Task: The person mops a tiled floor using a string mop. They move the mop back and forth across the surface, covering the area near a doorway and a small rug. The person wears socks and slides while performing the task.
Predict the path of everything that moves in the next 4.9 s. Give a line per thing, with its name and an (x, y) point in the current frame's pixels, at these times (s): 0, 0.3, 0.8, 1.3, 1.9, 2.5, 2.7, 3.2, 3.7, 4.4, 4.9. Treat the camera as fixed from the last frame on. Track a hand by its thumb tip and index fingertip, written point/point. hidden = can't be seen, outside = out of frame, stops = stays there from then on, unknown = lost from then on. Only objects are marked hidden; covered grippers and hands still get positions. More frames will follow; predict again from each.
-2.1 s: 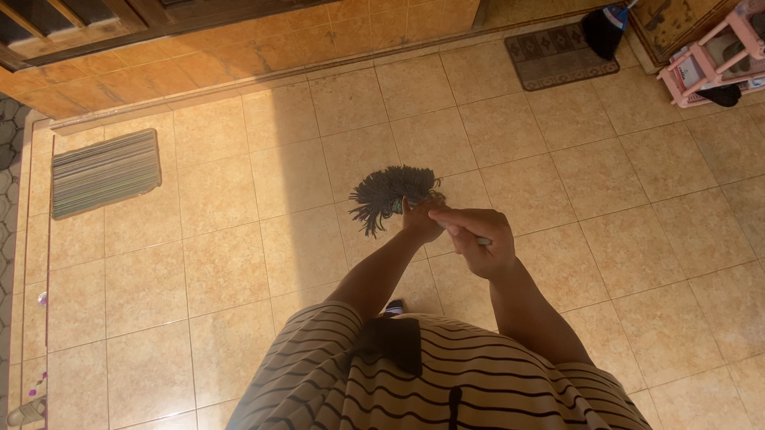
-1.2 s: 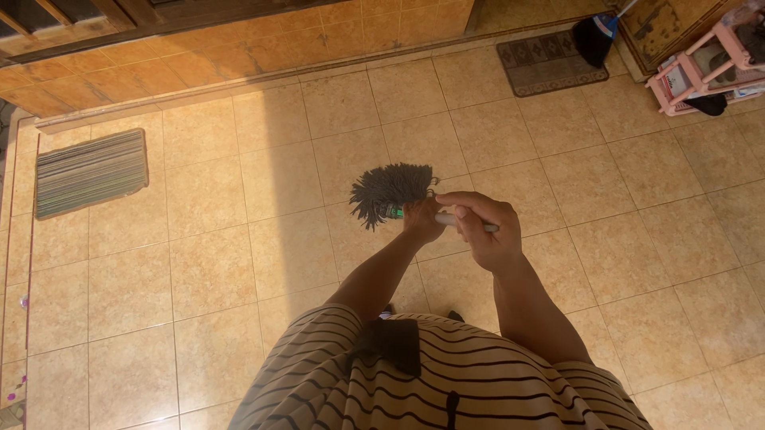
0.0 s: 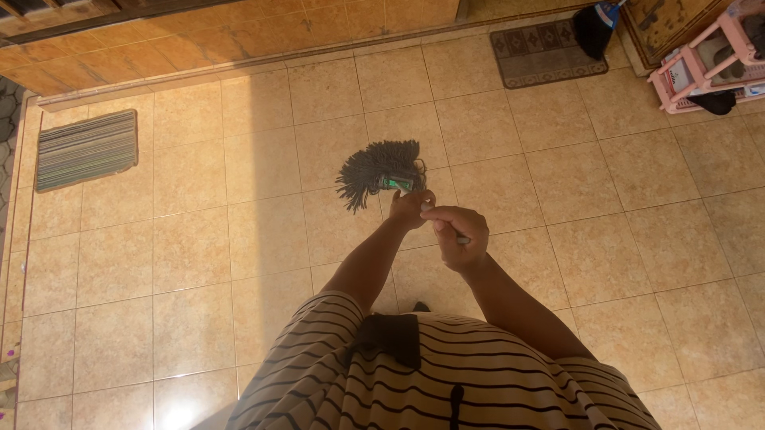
gray string mop with green clamp: (393, 182) (392, 184) (398, 192) (392, 185) (398, 157) (411, 179) (418, 164) (426, 175) (444, 165) (462, 176) (467, 152)
left hand: (433, 212)/(430, 207) (433, 208)/(427, 208) (438, 215)/(434, 208) (440, 210)/(436, 208) (437, 197)/(431, 201) (464, 209)/(461, 209) (461, 200)/(450, 201) (475, 206)/(474, 205) (480, 194)/(481, 185) (499, 195)/(495, 194) (490, 184)/(490, 170)
right hand: (438, 216)/(427, 215) (439, 211)/(424, 213) (438, 215)/(425, 211) (454, 206)/(437, 206) (425, 216)/(412, 215) (477, 201)/(462, 195) (454, 205)/(441, 199) (513, 183)/(495, 184) (512, 196)/(496, 194) (540, 181)/(525, 177) (524, 181)/(515, 183)

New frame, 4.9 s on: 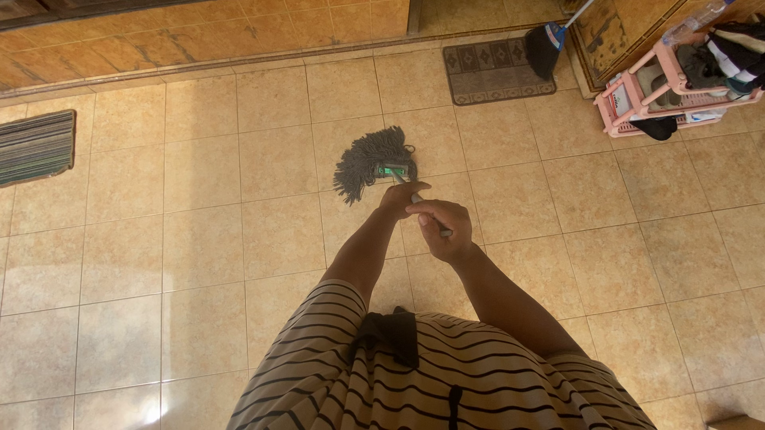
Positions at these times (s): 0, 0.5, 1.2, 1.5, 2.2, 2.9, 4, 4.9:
gray string mop with green clamp: (388, 170) (390, 205) (398, 145) (397, 156) (390, 172) (375, 160) (381, 174) (385, 174)
left hand: (423, 199)/(425, 184) (438, 229)/(432, 229) (426, 204)/(420, 189) (430, 203)/(426, 202) (422, 218)/(413, 220) (407, 211)/(402, 207) (421, 214)/(410, 218) (433, 216)/(422, 217)
right hand: (420, 211)/(413, 212) (457, 222)/(472, 249) (413, 234)/(432, 245) (433, 233)/(456, 245) (404, 263)/(424, 272) (380, 249)/(398, 265) (403, 232)/(418, 252) (412, 214)/(424, 237)

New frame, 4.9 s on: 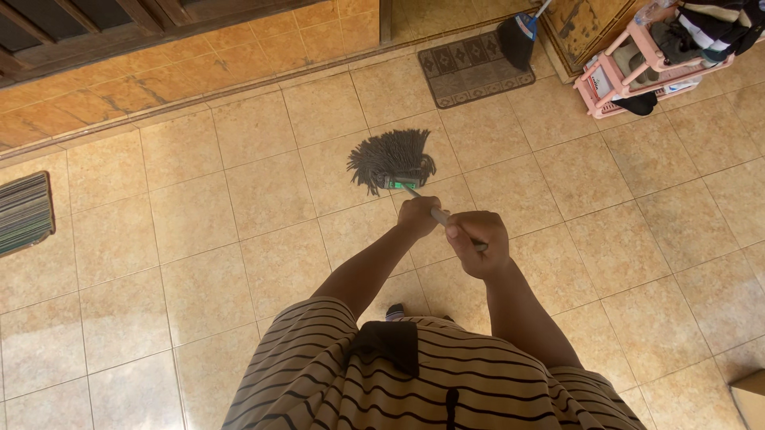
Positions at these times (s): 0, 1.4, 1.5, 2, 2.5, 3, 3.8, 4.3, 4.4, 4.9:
gray string mop with green clamp: (400, 180) (450, 153) (452, 147) (449, 160) (440, 132) (439, 160) (420, 129) (412, 125) (409, 112) (416, 118)
left hand: (446, 213)/(434, 215) (469, 192)/(463, 199) (466, 190)/(462, 195) (478, 184)/(466, 194) (454, 181)/(447, 183) (465, 178)/(455, 184) (450, 164)/(441, 170) (438, 157)/(433, 163) (433, 156)/(428, 161) (443, 138)/(439, 141)
right hand: (450, 226)/(463, 246) (493, 213)/(506, 227) (491, 217)/(506, 227) (540, 193)/(550, 206) (487, 214)/(507, 218) (531, 191)/(542, 196) (494, 175)/(509, 181) (478, 166)/(495, 173) (462, 179)/(486, 179) (500, 102)/(505, 117)

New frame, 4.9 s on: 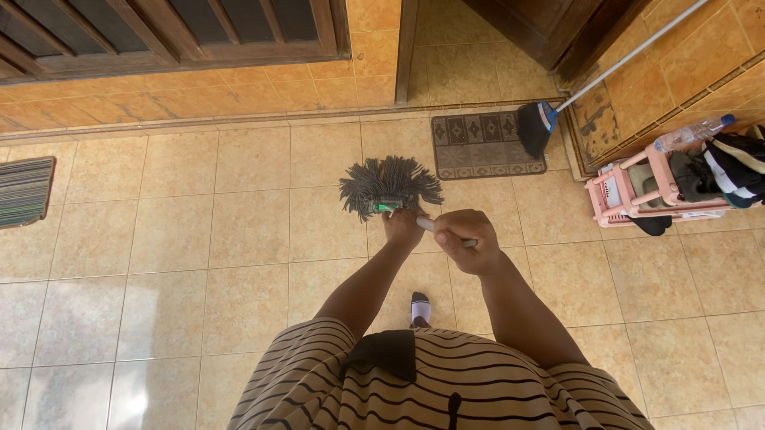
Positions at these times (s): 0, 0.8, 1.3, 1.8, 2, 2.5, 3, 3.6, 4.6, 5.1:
gray string mop with green clamp: (388, 203) (384, 171) (380, 144) (358, 151) (352, 148) (346, 130) (333, 135) (332, 105) (329, 117) (335, 174)
left hand: (426, 217)/(424, 217) (416, 194)/(413, 194) (406, 184)/(407, 184) (395, 182)/(394, 184) (391, 174)/(390, 176) (383, 175)/(380, 177) (378, 171)/(375, 172) (369, 150)/(364, 155) (364, 170)/(360, 172) (368, 210)/(365, 214)
right hand: (441, 233)/(449, 245) (426, 193)/(436, 200) (403, 203)/(425, 206) (403, 163)/(419, 174) (378, 145)/(395, 160) (345, 179)/(369, 184) (348, 131)/(370, 144) (324, 145)/(348, 148) (316, 186)/(339, 184) (328, 239)/(352, 240)

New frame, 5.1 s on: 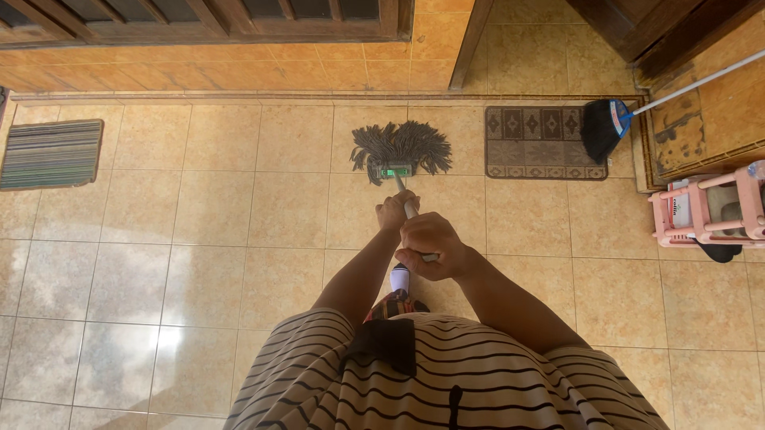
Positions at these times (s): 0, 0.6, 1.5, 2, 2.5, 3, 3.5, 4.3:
gray string mop with green clamp: (394, 168) (396, 186) (358, 154) (337, 159) (328, 140) (310, 166) (310, 128) (305, 128)
left hand: (419, 202)/(415, 206) (421, 217)/(414, 219) (394, 197)/(390, 201) (390, 184)/(386, 187) (376, 183)/(370, 185) (371, 195)/(369, 199) (364, 180)/(359, 182) (355, 177)/(353, 181)
right hand: (396, 252)/(422, 256) (406, 292)/(431, 290) (352, 252)/(378, 254) (329, 201)/(356, 215) (302, 224)/(328, 228) (309, 226)/(328, 236) (288, 230)/(308, 236) (297, 216)/(311, 221)

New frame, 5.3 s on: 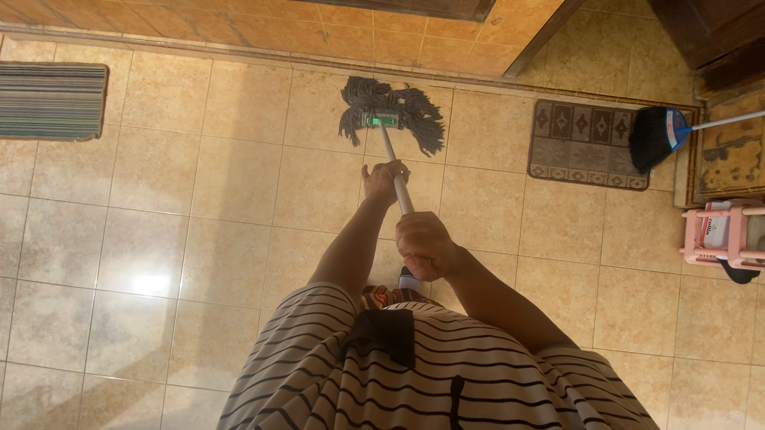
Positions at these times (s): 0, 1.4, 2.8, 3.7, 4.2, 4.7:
gray string mop with green clamp: (381, 119) (359, 126) (377, 160) (379, 231) (381, 213) (345, 290)
left hand: (407, 174)/(403, 174) (393, 177)/(389, 174) (395, 201)/(399, 195) (405, 242)/(396, 241) (396, 244)/(391, 243) (396, 283)/(391, 279)
right hand: (402, 253)/(414, 255) (349, 246)/(361, 253) (333, 285)/(343, 288) (366, 359)/(376, 363) (341, 382)/(349, 387) outside

